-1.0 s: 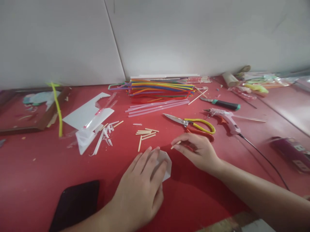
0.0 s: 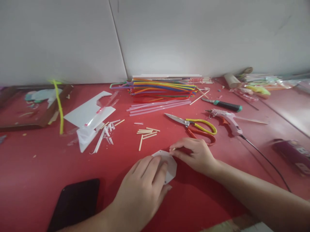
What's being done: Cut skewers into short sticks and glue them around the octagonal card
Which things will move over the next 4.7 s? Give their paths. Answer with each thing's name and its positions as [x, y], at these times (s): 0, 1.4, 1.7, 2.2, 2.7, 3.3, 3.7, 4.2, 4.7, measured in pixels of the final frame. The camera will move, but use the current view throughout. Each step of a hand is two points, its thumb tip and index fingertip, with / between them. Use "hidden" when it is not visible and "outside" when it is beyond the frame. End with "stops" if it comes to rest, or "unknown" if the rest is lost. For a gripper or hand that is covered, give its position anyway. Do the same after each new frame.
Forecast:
left hand: [167, 179]/[167, 163] [184, 222]/[173, 189] [184, 220]/[173, 188] [185, 219]/[173, 187] [187, 222]/[173, 189] [185, 221]/[172, 189] [185, 221]/[172, 189] [185, 219]/[173, 189] [184, 218]/[174, 189]

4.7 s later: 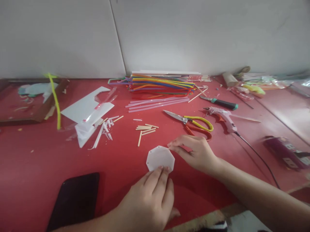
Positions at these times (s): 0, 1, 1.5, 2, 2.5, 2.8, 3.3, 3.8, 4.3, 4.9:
left hand: [180, 208]/[172, 182] [181, 207]/[172, 181] [182, 209]/[172, 181] [182, 208]/[171, 181] [182, 208]/[171, 181] [182, 208]/[172, 181] [182, 208]/[171, 182] [181, 205]/[171, 182] [180, 201]/[172, 180] [178, 199]/[172, 180]

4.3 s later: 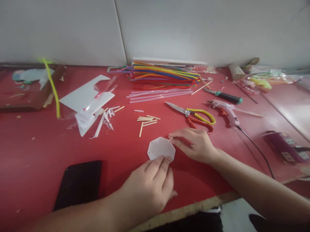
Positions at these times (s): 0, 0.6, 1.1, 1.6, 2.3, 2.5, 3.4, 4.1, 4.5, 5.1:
white octagonal card: [161, 150] [161, 151] [161, 145] stops
left hand: [179, 188]/[172, 169] [177, 186]/[172, 169] [169, 174]/[170, 160] [167, 169]/[169, 156] [167, 169]/[169, 156] [167, 169]/[169, 157] [176, 184]/[172, 168] [174, 181]/[170, 164] stops
right hand: [173, 140]/[169, 138] [173, 139]/[169, 140] [180, 136]/[178, 134] [177, 142]/[176, 141] [177, 143]/[175, 144] [177, 143]/[175, 144] [176, 142]/[177, 144] [176, 142]/[176, 145] [177, 141]/[177, 143] [178, 141]/[174, 143]

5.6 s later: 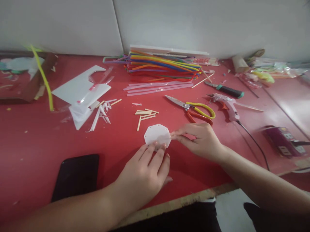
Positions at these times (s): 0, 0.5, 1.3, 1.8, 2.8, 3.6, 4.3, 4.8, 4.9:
white octagonal card: [157, 137] [157, 137] [158, 137] [158, 137] [157, 138] [157, 141] [159, 145] stops
short wooden stick: [174, 137] [174, 137] [174, 137] [173, 136] [174, 135] [178, 126] [175, 128] [173, 132] [173, 132]
left hand: [171, 173]/[167, 157] [171, 173]/[167, 156] [170, 173]/[167, 157] [170, 173]/[168, 156] [175, 184]/[168, 142] [172, 177]/[167, 143] [161, 156]/[160, 137] [163, 157]/[160, 136] [163, 157]/[160, 136]
right hand: [175, 136]/[174, 137] [174, 136]/[173, 138] [172, 136]/[173, 138] [177, 135]/[169, 134] [173, 137]/[168, 134] [181, 125]/[174, 119] [177, 128]/[175, 123] [174, 132]/[173, 131] [174, 131]/[173, 130]

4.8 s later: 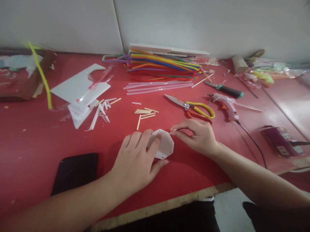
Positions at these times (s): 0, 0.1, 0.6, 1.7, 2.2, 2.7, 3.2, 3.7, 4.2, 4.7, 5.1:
right hand: [173, 131]/[173, 130] [174, 130]/[173, 130] [173, 131]/[170, 130] [172, 131]/[170, 131] [171, 131]/[171, 132] [171, 132]/[169, 133] [171, 133]/[171, 135] [171, 133]/[172, 136] [171, 133]/[167, 134] [170, 134]/[168, 133] [181, 135]/[169, 129]

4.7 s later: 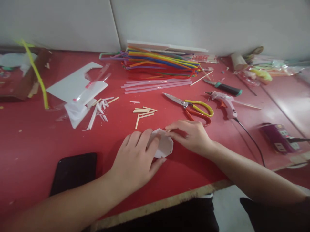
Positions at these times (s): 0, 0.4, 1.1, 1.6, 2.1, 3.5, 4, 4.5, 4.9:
white octagonal card: [160, 143] [160, 143] [162, 144] [154, 133] [154, 130] [147, 121] [151, 128] [153, 129] [153, 130]
short wooden stick: [169, 131] [169, 132] [174, 121] stops
pink hot glue gun: [226, 102] [226, 102] [226, 102] [229, 100] [246, 84] [218, 99] [206, 119] [204, 119] [204, 118]
left hand: [161, 156]/[159, 134] [160, 155]/[159, 134] [161, 156]/[162, 134] [151, 144]/[155, 125] [152, 138]/[153, 121] [146, 121]/[148, 112] [155, 130]/[157, 120] [156, 133]/[160, 124] [157, 133]/[160, 124]
right hand: [168, 133]/[167, 132] [180, 133]/[167, 127] [174, 122]/[178, 125] [222, 99]/[229, 105] [231, 97]/[235, 100] [207, 114]/[205, 115] [194, 127]/[201, 125] [194, 126]/[196, 112] [194, 127]/[196, 113]

